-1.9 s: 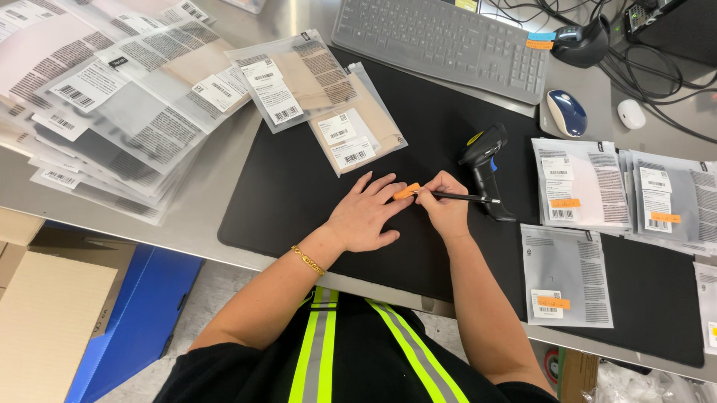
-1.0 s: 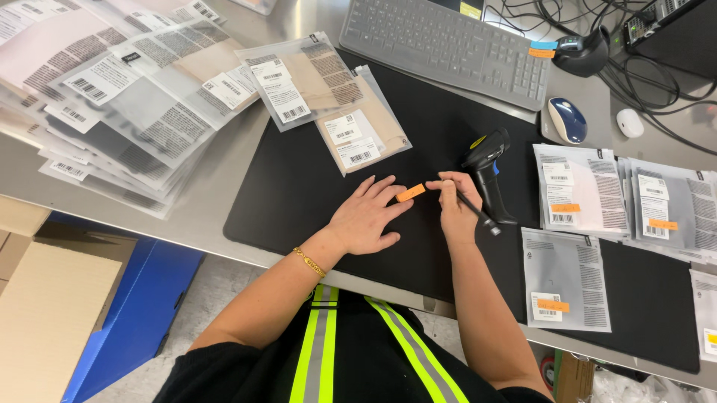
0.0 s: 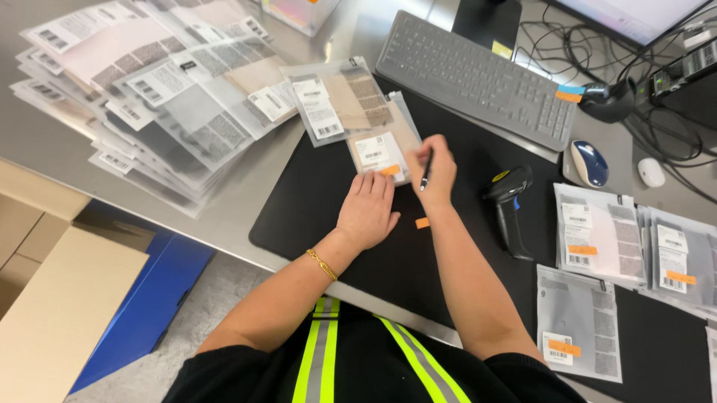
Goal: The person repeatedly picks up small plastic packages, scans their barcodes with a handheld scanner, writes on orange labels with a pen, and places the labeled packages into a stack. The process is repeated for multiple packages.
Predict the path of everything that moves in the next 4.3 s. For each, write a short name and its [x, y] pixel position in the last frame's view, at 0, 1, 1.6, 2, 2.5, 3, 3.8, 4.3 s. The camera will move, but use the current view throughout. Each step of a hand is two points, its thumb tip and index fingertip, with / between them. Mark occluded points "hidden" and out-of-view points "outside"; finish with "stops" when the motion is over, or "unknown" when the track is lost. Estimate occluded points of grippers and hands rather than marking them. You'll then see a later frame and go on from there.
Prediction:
black pen: [427, 170] outside outside [558, 245] [482, 209] [475, 217] [492, 242] [489, 231]
black handheld barcode scanner: [507, 205] [507, 205] [507, 205] [507, 205] [442, 196] [457, 189] [519, 189] [519, 189]
plastic package with beige item: [383, 146] outside outside outside stops
plastic package with beige item: [338, 100] [338, 100] [348, 96] [401, 143] [388, 136] stops
orange sticky label: [388, 171] outside [708, 291] outside stops
orange sticky label: [422, 223] [422, 223] [422, 223] [422, 223] [422, 223] [422, 223] [434, 221] [443, 218]
left hand: [400, 215]/[388, 174] [394, 180]/[369, 151] [407, 168]/[385, 136] [465, 208]/[448, 177] [382, 235]/[373, 206] [427, 270]/[440, 238] [420, 259]/[441, 233] [423, 256]/[444, 229]
right hand: [415, 153]/[428, 152] outside outside [550, 230]/[582, 225] [454, 200]/[465, 201] [459, 206]/[479, 202] [455, 221]/[448, 222] [451, 219]/[456, 225]

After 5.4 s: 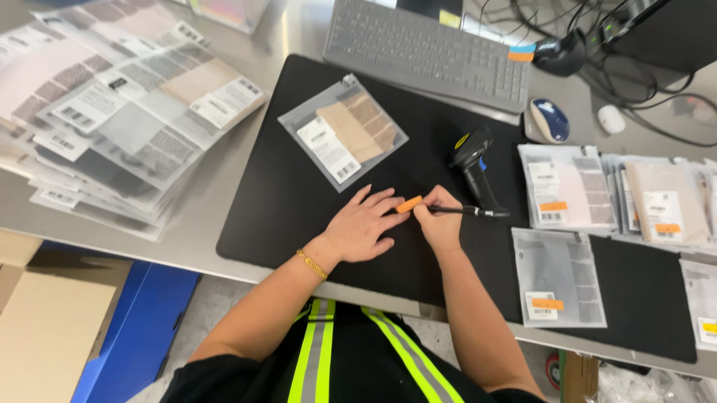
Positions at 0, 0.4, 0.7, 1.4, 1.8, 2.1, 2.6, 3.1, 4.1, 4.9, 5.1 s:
black pen: [453, 209] [456, 216] [453, 205] [454, 208] [455, 208] [458, 206] [466, 213] [431, 216] [394, 149] outside outside
plastic package with beige item: [343, 132] [343, 132] [343, 132] [343, 132] [343, 132] [343, 132] [343, 132] [343, 132] [348, 128] [660, 207] [658, 205]
orange sticky label: [409, 205] [404, 201] [404, 203] [405, 203] [404, 204] [403, 204] [405, 204] [406, 201] [355, 168] [646, 225] [663, 227]
left hand: [389, 244]/[406, 215] [389, 241]/[406, 210] [390, 243]/[406, 213] [390, 242]/[406, 211] [390, 242]/[405, 212] [390, 243]/[406, 212] [390, 244]/[405, 214] [392, 245]/[405, 212] [380, 204]/[360, 165] [378, 187]/[364, 160] [386, 192]/[377, 159]
right hand: [422, 201]/[426, 206] [425, 190]/[424, 189] [418, 201]/[423, 202] [416, 202]/[422, 206] [419, 201]/[425, 205] [423, 200]/[429, 204] [437, 192]/[435, 193] [418, 196]/[426, 195] [388, 137]/[406, 125] [705, 229]/outside [715, 221]/outside

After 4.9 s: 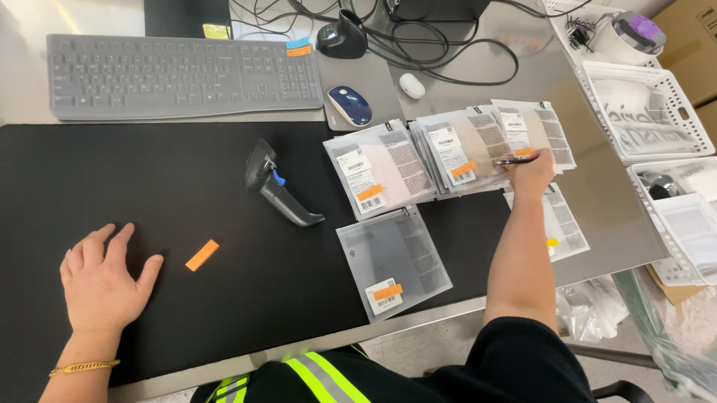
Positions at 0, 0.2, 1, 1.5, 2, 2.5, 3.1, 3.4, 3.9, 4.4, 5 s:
black pen: [518, 161] [504, 165] [278, 219] [265, 219] [206, 253] [271, 206] [260, 240] [260, 233] [259, 239] [260, 235] [261, 228]
black handheld barcode scanner: [276, 186] [276, 186] [277, 183] [258, 183] [142, 252] [259, 174] [266, 182] stops
plastic package with beige item: [468, 148] [453, 154] stops
plastic package with beige item: hidden hidden outside [41, 235] [49, 227] [34, 235] stops
left hand: [160, 257]/[127, 235] [164, 262]/[132, 232] outside [29, 288]/[32, 277] [27, 289]/[34, 283] [199, 310]/[198, 278] [199, 296]/[199, 260] [203, 296]/[204, 257] stops
right hand: [504, 155]/[532, 157] [495, 154]/[518, 157] [267, 215]/[281, 204] [260, 209]/[268, 199] [161, 261]/[174, 245] [262, 203]/[274, 185] [221, 245]/[218, 244] [222, 243]/[227, 244] [217, 249]/[225, 250] [220, 244]/[227, 246] [221, 236]/[223, 240]

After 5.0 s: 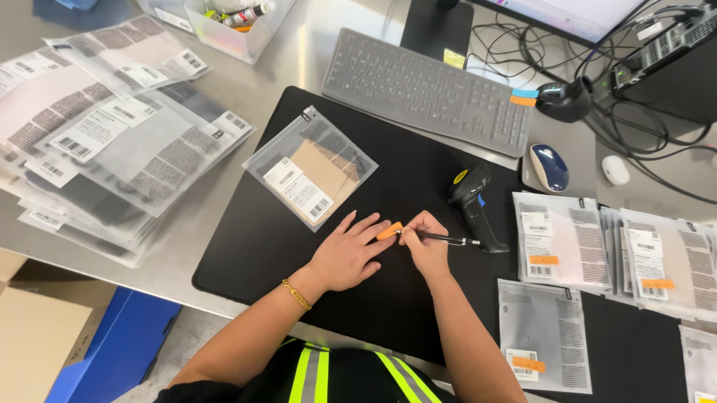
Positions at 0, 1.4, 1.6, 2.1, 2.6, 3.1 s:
black pen: [441, 237] [443, 239] [442, 239] [447, 239] [441, 251] [395, 211]
orange sticky label: [389, 232] [389, 233] [389, 233] [389, 234] [391, 232] [343, 206]
right hand: [405, 227]/[406, 231] [405, 230]/[411, 235] [406, 231]/[412, 235] [411, 228]/[417, 234] [420, 222]/[410, 220] [358, 195]/[369, 190]

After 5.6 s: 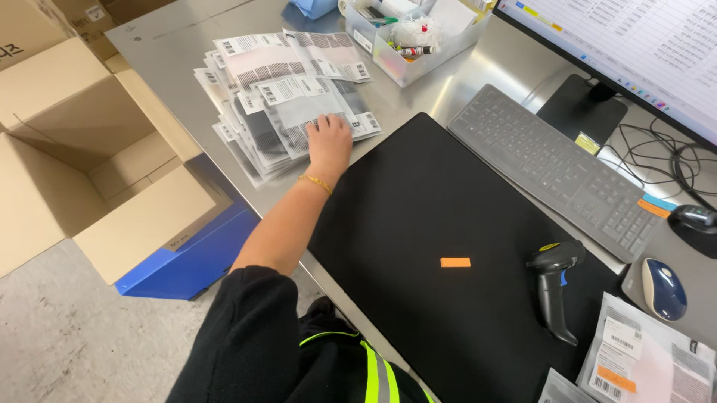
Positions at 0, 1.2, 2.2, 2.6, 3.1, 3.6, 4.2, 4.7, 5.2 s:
black pen: hidden [488, 295] [520, 327] [520, 314] [510, 309] [514, 307] [519, 306] [525, 309] [528, 308]
black handheld barcode scanner: [553, 282] [452, 257] [566, 293] stops
plastic package with light gray item: [300, 110] [434, 182] stops
orange sticky label: [455, 262] hidden [470, 278] [473, 281] stops
left hand: [343, 142]/[341, 121] [381, 268]/[395, 244] [437, 300]/[465, 281] [439, 304]/[466, 283] [443, 302]/[468, 283] stops
right hand: [613, 356]/[658, 372] [461, 269]/[474, 274] [511, 288]/[491, 278] [478, 284]/[481, 287] [477, 281]/[481, 289] [481, 279]/[485, 287] [487, 280]/[490, 288] [492, 281]/[495, 290] [496, 281]/[500, 290]

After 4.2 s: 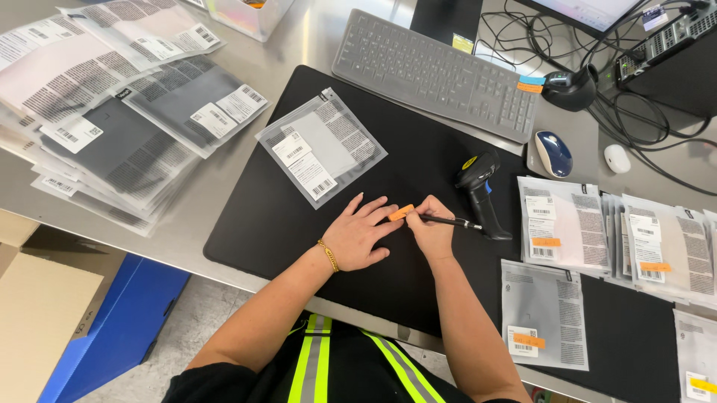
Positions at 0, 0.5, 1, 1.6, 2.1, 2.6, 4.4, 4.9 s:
black pen: [446, 221] [452, 220] [454, 218] [455, 235] [436, 230] [341, 178] hidden [412, 241]
plastic package with light gray item: [322, 148] [322, 148] [322, 148] [322, 148] [322, 148] [296, 148] hidden hidden
plastic package with black item: [194, 103] [194, 103] [194, 103] [194, 103] [194, 103] [194, 103] [180, 93] [314, 173]
orange sticky label: [401, 213] [402, 213] [402, 213] [403, 213] [401, 210] [313, 177] hidden hidden
left hand: [385, 254]/[400, 223] [386, 254]/[402, 222] [386, 255]/[401, 222] [387, 254]/[402, 222] [389, 255]/[401, 224] [335, 224]/[308, 186] [204, 124]/[203, 128] [252, 195]/[259, 197]
right hand: [411, 212]/[417, 218] [416, 211]/[422, 217] [419, 208]/[425, 215] [436, 204]/[429, 200] [409, 195]/[421, 198] [334, 161]/[350, 156] [510, 201]/[531, 209] [399, 225]/[420, 215]

